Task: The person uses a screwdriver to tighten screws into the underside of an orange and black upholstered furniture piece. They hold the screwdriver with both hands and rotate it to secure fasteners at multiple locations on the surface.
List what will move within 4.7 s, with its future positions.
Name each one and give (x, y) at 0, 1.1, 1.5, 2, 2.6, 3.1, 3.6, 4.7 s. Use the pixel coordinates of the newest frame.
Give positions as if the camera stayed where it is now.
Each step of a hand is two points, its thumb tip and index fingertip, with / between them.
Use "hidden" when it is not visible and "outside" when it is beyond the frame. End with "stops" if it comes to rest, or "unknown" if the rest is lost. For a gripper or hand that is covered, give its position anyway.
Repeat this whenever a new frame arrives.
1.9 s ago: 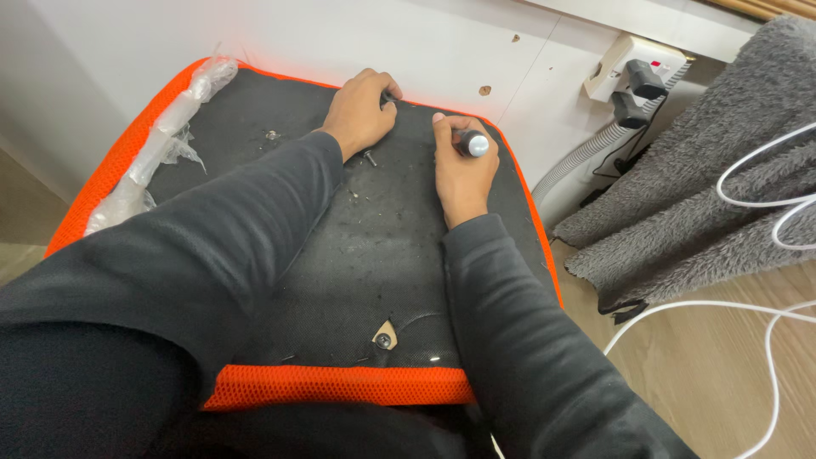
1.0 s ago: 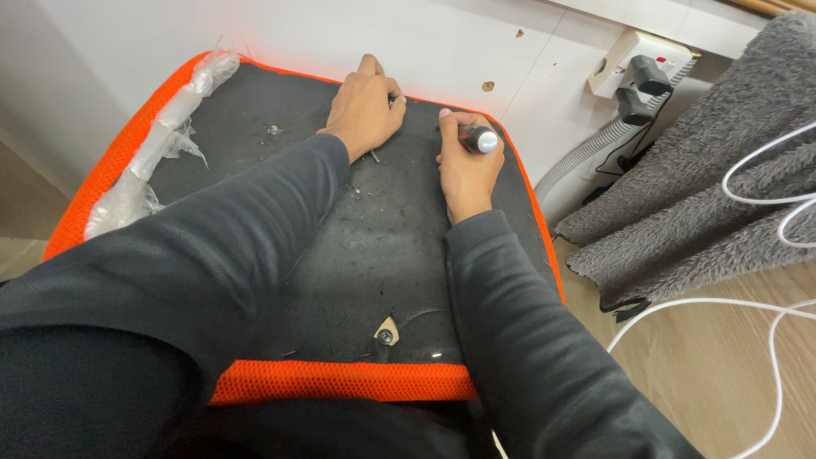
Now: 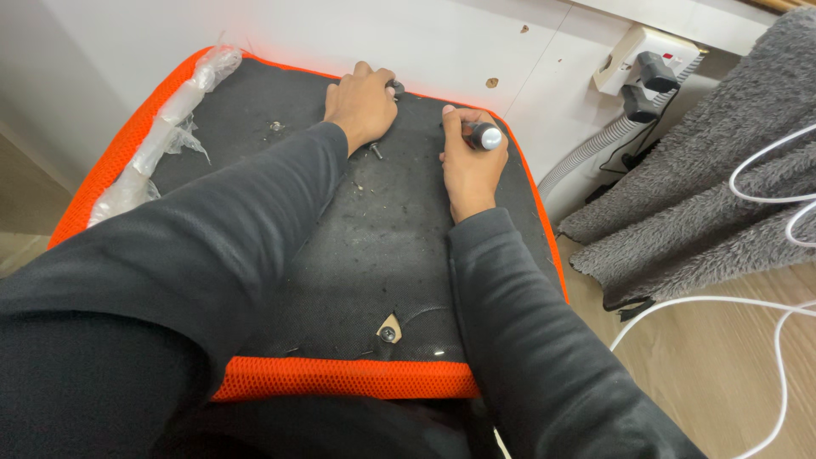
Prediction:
left hand: (390, 92)/(389, 80) (398, 103)/(400, 80) (393, 95)/(393, 81) (394, 99)/(388, 80) (388, 94)/(395, 78) (396, 96)/(400, 77) (387, 88)/(406, 89) (403, 107)/(399, 81)

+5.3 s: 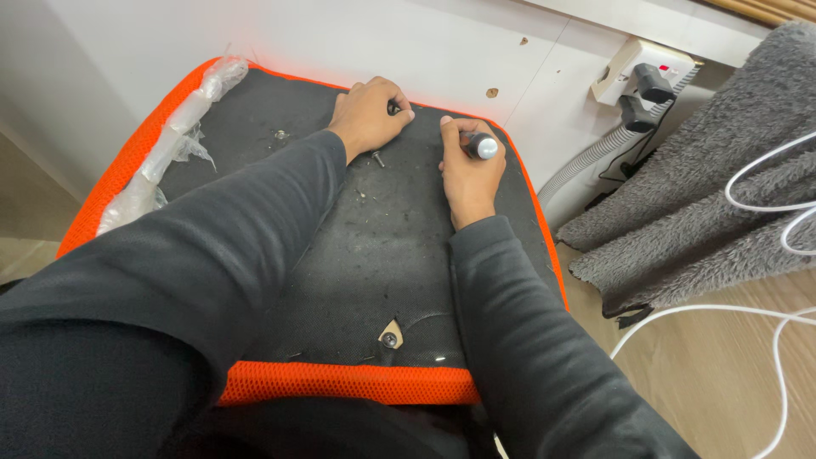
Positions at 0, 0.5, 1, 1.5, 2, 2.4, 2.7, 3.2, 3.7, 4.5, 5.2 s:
left hand: (410, 117)/(405, 115) (406, 109)/(405, 97) (392, 99)/(383, 98) (403, 118)/(393, 91) (404, 114)/(403, 93) (399, 105)/(382, 108) (402, 106)/(385, 94) (394, 113)/(395, 94) (406, 121)/(405, 112) (413, 121)/(403, 95) (409, 127)/(401, 94)

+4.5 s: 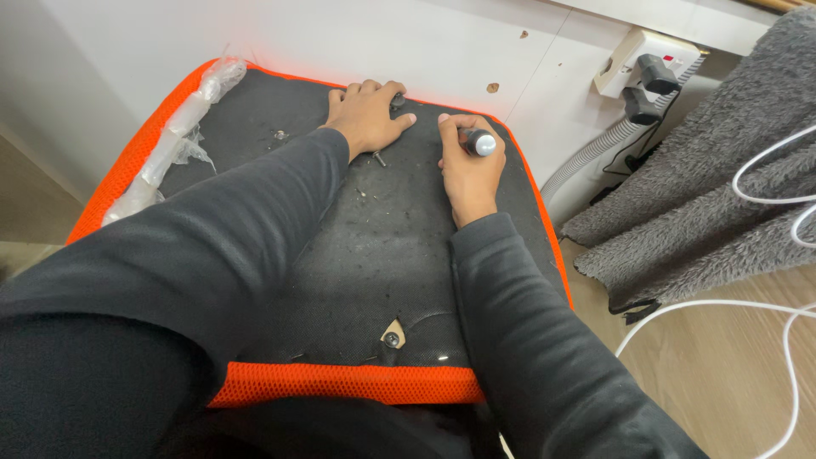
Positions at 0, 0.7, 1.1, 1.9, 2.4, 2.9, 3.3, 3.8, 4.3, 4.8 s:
red and black screwdriver: (476, 142) (475, 140) (475, 140) (503, 141) (521, 110) (485, 84) (471, 82) (476, 85) stops
left hand: (412, 119)/(402, 93) (409, 125)/(401, 91) (401, 118)/(380, 99) (395, 117)/(401, 97) (386, 109)/(404, 104) (396, 110)/(398, 85) (397, 108)/(392, 84) (395, 107)/(391, 92) (398, 107)/(394, 91) (390, 115)/(403, 97)
right hand: (443, 118)/(444, 131) (442, 117)/(444, 131) (442, 117)/(444, 132) (475, 135)/(490, 121) (494, 107)/(517, 93) (454, 97)/(468, 83) (445, 95)/(438, 100) (449, 91)/(444, 94) stops

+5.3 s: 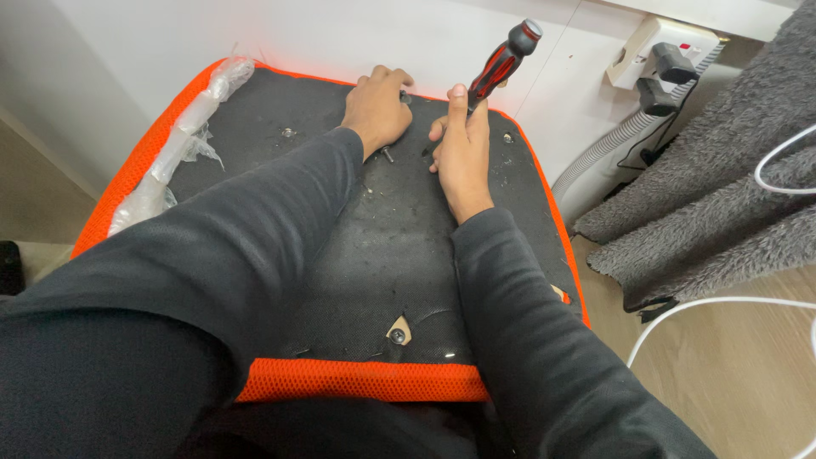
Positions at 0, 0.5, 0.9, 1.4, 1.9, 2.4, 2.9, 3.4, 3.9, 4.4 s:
left hand: (402, 107)/(408, 83) (405, 105)/(400, 79) (397, 104)/(406, 84) (399, 110)/(407, 103) (410, 116)/(415, 114) (409, 109)/(401, 89) (418, 116)/(414, 104) (414, 109)/(411, 110) (419, 118)/(409, 95) (412, 110)/(404, 104)

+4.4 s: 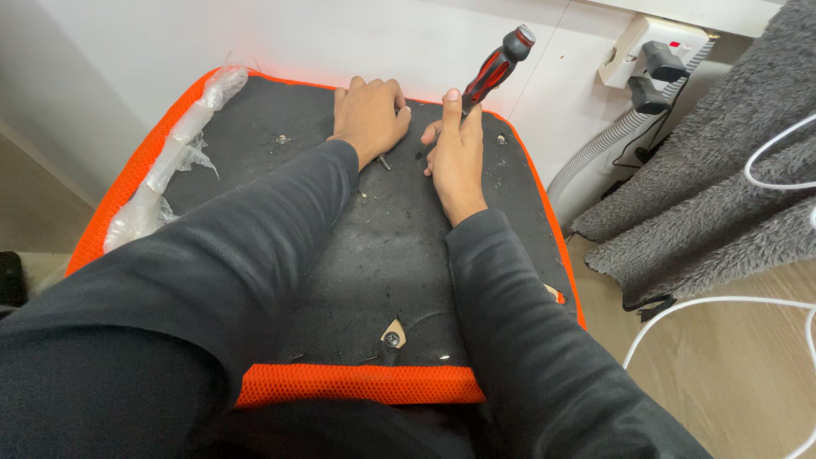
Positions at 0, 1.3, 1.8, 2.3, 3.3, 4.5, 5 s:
left hand: (406, 114)/(397, 109) (404, 115)/(393, 94) (416, 127)/(411, 114) (402, 114)/(390, 88) (402, 115)/(390, 87) (405, 113)/(381, 98) (391, 122)/(398, 101)

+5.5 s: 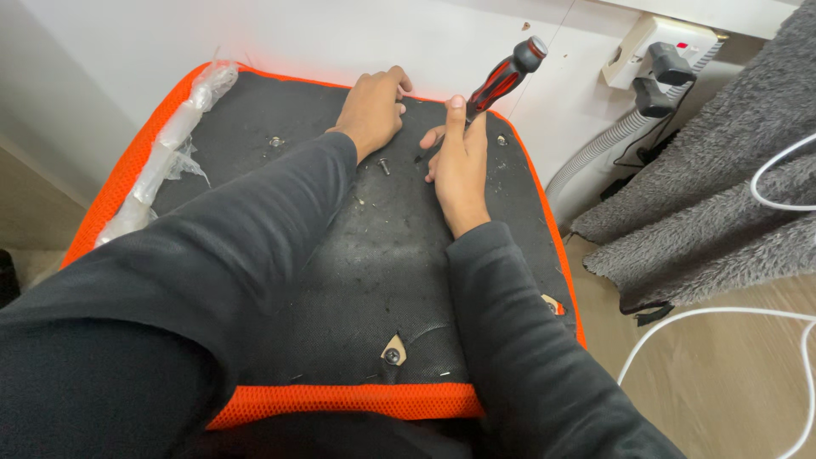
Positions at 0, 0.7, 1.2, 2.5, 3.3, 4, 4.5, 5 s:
left hand: (398, 109)/(404, 89) (395, 120)/(415, 93) (391, 121)/(410, 100) (399, 110)/(387, 99) (395, 119)/(407, 109) (397, 110)/(392, 100) (397, 110)/(384, 101) (399, 110)/(381, 97)

